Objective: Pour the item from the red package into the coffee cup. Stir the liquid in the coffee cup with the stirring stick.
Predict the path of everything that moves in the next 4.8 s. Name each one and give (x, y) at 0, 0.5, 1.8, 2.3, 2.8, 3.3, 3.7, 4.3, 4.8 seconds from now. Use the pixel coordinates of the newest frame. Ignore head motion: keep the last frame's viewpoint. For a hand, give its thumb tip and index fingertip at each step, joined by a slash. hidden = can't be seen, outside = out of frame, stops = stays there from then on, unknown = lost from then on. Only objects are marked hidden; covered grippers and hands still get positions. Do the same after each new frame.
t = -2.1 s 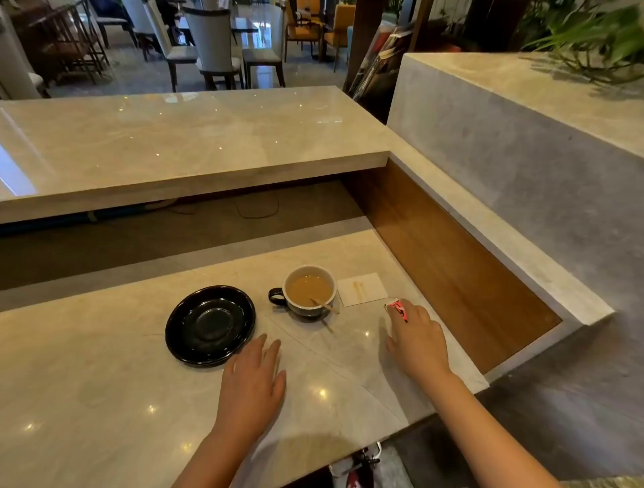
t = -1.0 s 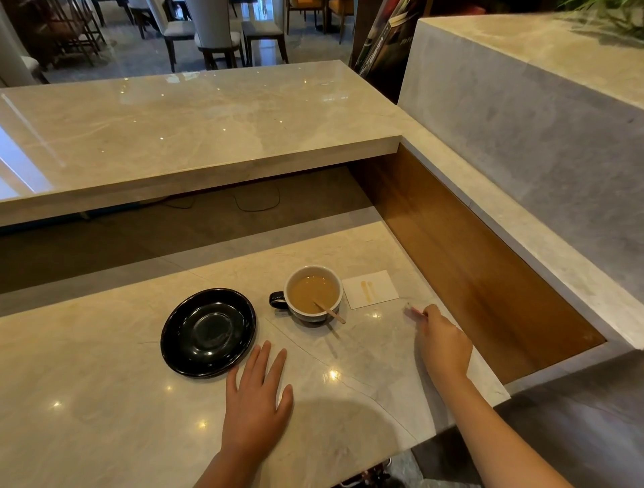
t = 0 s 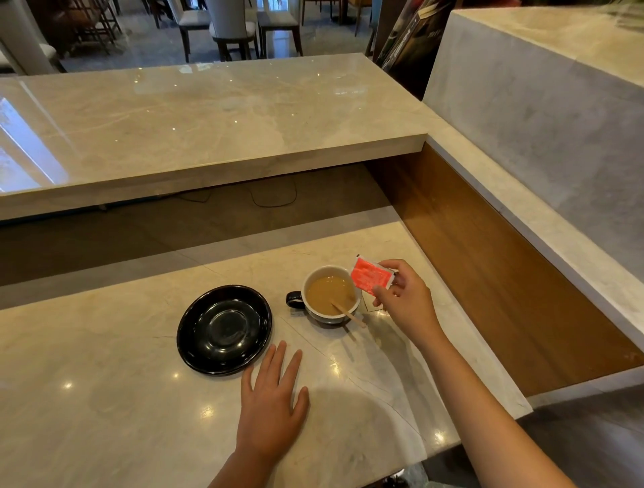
red sachet: (371, 276) (347, 275) (434, 301) (434, 323) (428, 326) stops
wooden stirring stick: (348, 314) (348, 314) (348, 314) (348, 314) (348, 314) (343, 314) (337, 284) (342, 300) (359, 289)
right hand: (370, 284)/(375, 265) (358, 276)/(350, 254) (439, 312)/(438, 309) (429, 335)/(433, 327) (414, 338)/(423, 320) (353, 325)/(350, 320) (347, 282)/(343, 274) (359, 293)/(351, 290) (370, 290)/(365, 287)

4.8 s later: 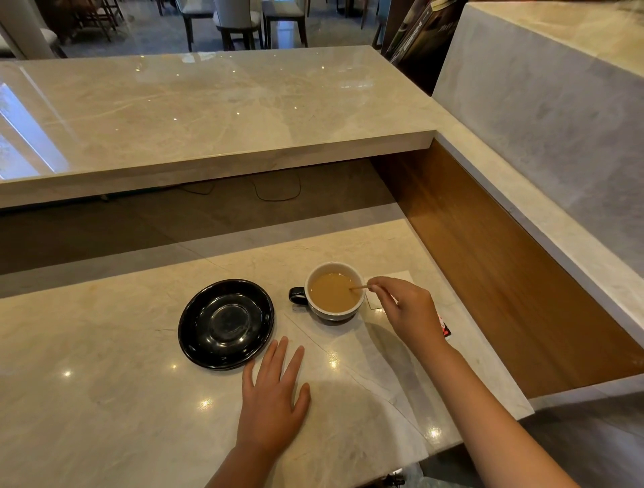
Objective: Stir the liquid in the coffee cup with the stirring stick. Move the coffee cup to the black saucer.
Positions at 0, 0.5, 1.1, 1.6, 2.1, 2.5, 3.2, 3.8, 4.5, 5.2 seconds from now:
wooden stirring stick: (363, 287) (336, 297) (356, 302) (333, 296) (360, 294) (340, 291) (348, 305) (387, 299) (400, 297) (393, 312)
right hand: (375, 288)/(369, 285) (355, 302)/(346, 293) (368, 308)/(362, 302) (348, 296)/(342, 290) (368, 287)/(364, 286) (360, 285)/(350, 284) (362, 295)/(355, 298) (420, 290)/(409, 292) (414, 328)/(409, 310) (412, 356)/(404, 337)

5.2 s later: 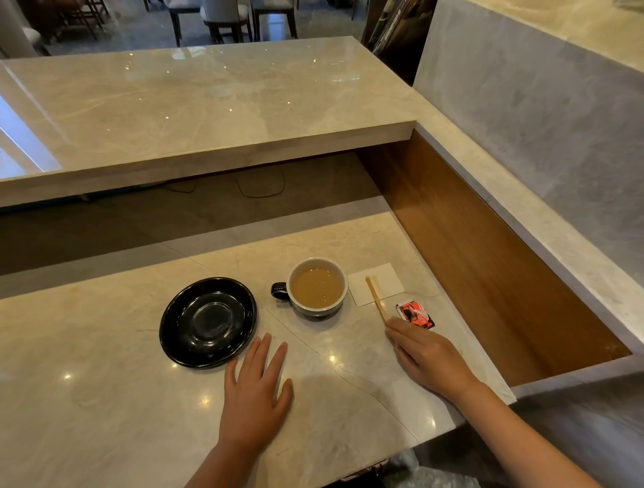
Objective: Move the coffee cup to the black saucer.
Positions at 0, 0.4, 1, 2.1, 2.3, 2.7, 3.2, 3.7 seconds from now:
black coffee cup with white rim: (316, 288) (316, 288) (313, 288) (285, 284) (253, 286) (208, 304) (197, 311) (197, 313)
right hand: (395, 348)/(387, 329) (388, 345)/(385, 329) (300, 311)/(305, 253) (270, 312)/(271, 253) (239, 317)/(238, 257) (197, 334)/(193, 275) (187, 343)/(184, 282) (195, 346)/(178, 287)

